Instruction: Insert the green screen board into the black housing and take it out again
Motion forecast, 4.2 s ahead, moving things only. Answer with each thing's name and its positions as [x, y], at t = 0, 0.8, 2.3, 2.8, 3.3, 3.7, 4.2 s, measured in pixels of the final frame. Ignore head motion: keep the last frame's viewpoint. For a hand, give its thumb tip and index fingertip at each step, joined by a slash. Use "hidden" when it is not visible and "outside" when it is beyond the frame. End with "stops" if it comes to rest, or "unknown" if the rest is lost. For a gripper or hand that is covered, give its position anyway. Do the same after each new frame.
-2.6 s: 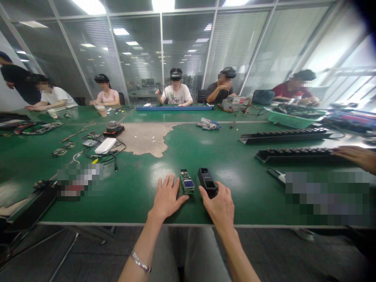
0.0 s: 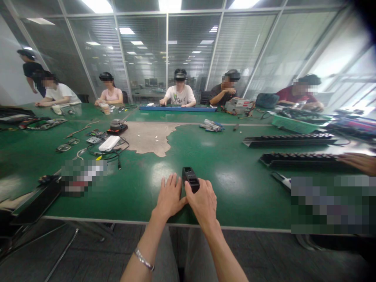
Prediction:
black plastic housing: [191, 179] [209, 181] [191, 176] [189, 181] [191, 180] [193, 175] [207, 178]
right hand: [189, 182]/[195, 182] [208, 185]/[215, 183] [188, 178]/[195, 178] [188, 184]/[195, 182] [187, 185]/[198, 181] [192, 179]/[197, 178] [206, 182]/[212, 180]

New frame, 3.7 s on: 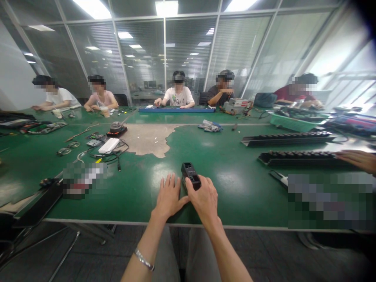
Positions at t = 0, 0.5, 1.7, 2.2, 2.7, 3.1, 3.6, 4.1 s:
black plastic housing: [191, 175] [205, 178] [207, 180] [207, 181] [192, 176] [189, 177] stops
right hand: [190, 179]/[195, 178] [204, 182]/[210, 180] [202, 184]/[216, 179] [206, 183]/[212, 182] [191, 180]/[198, 178] [187, 180]/[194, 180] [187, 187]/[194, 186] [186, 184]/[192, 185]

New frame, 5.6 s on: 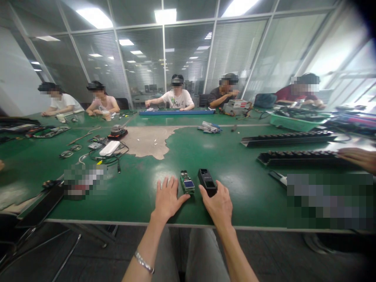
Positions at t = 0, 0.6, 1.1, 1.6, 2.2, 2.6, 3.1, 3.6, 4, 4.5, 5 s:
black plastic housing: [207, 182] [203, 180] [187, 177] [186, 181] [186, 181] [186, 179] [204, 180] [203, 181] [203, 181] [203, 181] [194, 176]
right hand: [203, 186]/[218, 181] [201, 183]/[207, 182] [185, 178]/[191, 179] [184, 184]/[191, 180] [183, 186]/[193, 180] [184, 182]/[190, 180] [203, 183]/[210, 181] [200, 185]/[209, 182] [199, 185]/[212, 181] [199, 185]/[208, 184] [191, 178]/[199, 178]

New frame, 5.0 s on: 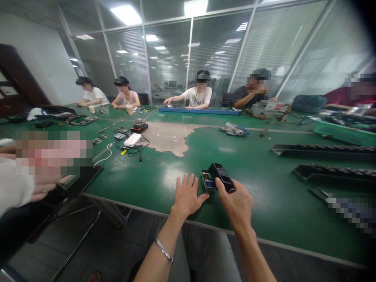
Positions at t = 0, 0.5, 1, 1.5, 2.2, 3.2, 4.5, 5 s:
black plastic housing: [222, 178] [208, 176] [207, 182] [208, 181] [227, 176] [230, 186] [209, 181] [209, 182]
right hand: [218, 179]/[226, 181] [205, 180]/[213, 180] [205, 187]/[213, 184] [203, 186]/[217, 182] [224, 180]/[231, 178] [225, 189]/[243, 186] [207, 184]/[214, 183] [205, 186]/[220, 180]

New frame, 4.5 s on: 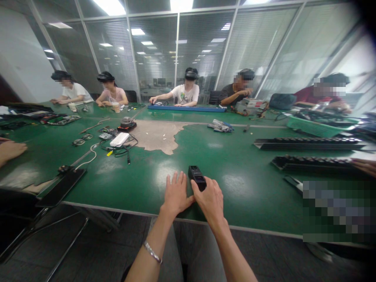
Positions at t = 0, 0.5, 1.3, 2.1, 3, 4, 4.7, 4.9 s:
black plastic housing: [197, 178] [197, 179] [216, 175] [218, 181] [206, 172] [198, 179] [199, 174] [209, 170]
left hand: [197, 194]/[187, 175] [195, 193]/[187, 175] [200, 192]/[191, 176] [199, 191]/[191, 176] [199, 193]/[188, 176] [187, 189]/[186, 175] [193, 194]/[189, 176] [195, 194]/[189, 176]
right hand: [195, 181]/[201, 179] [193, 183]/[207, 176] [213, 177]/[220, 175] [214, 185]/[228, 180] [204, 174]/[208, 175] [194, 186]/[206, 178] [197, 178]/[202, 178] [207, 176]/[212, 174]

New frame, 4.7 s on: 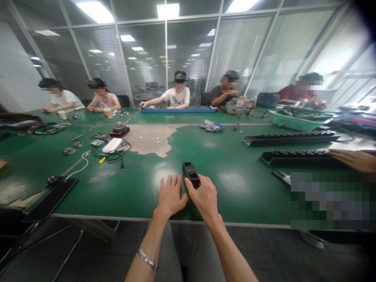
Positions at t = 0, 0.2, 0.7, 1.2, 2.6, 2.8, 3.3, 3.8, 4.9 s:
black plastic housing: [191, 175] [200, 170] [207, 179] [207, 179] [190, 178] [190, 180] [190, 179] [203, 172] [207, 177]
right hand: [189, 178]/[194, 178] [198, 176]/[203, 173] [204, 183]/[210, 182] [203, 184]/[215, 178] [188, 182]/[194, 179] [189, 185]/[194, 180] [188, 184]/[193, 183] [201, 176]/[207, 173] [203, 182]/[219, 176]

